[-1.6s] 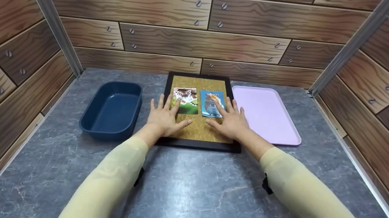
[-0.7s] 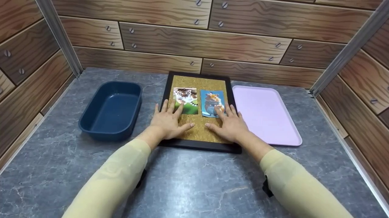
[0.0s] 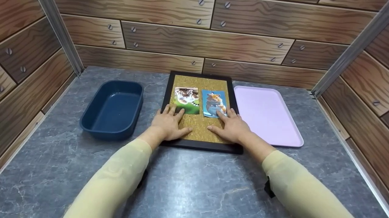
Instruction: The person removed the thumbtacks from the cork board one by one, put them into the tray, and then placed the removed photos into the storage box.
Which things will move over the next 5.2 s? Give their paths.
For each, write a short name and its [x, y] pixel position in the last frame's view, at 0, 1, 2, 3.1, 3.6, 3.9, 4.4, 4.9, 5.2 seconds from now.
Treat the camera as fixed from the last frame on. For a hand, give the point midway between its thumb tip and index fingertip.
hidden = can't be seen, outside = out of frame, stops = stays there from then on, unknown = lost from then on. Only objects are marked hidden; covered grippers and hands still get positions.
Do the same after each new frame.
black-framed cork board with photos: [201, 109] [200, 110] [200, 116] [200, 121] [200, 123] [200, 124] [200, 127] stops
small silver thumbtack: [213, 92] [212, 93] [212, 98] [212, 102] [212, 104] [212, 105] [212, 106] stops
left hand: [194, 121] [194, 124] [194, 130] [193, 137] [194, 139] [194, 141] [194, 143] [194, 146] [194, 147]
right hand: [218, 121] [218, 123] [219, 128] [219, 134] [220, 137] unknown

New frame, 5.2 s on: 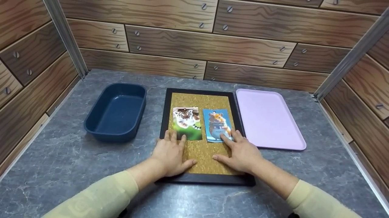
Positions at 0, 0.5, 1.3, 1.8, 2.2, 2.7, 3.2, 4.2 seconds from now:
left hand: [197, 149] [197, 148] [214, 150] [215, 152] unknown
right hand: [223, 146] [222, 146] [223, 146] [223, 146] [223, 146] [226, 138] [225, 119] [222, 104]

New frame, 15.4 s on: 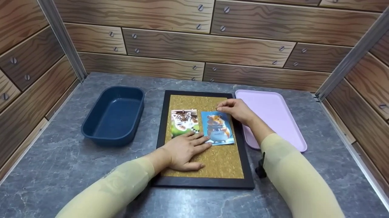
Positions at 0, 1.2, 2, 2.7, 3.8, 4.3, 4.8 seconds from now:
small silver thumbtack: [217, 108] [235, 104] [246, 106] [249, 108] [251, 116] [251, 119] [250, 121]
right hand: [222, 111] [240, 108] [250, 109] [254, 111] [256, 119] [256, 122] [255, 124]

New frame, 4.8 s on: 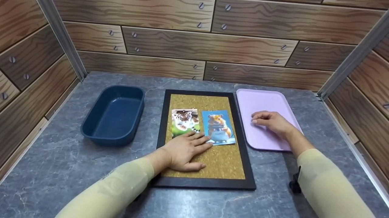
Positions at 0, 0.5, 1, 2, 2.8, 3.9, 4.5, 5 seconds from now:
right hand: [257, 124] [256, 124] [256, 124] [256, 125] [256, 124] [256, 119] [250, 113] [241, 110]

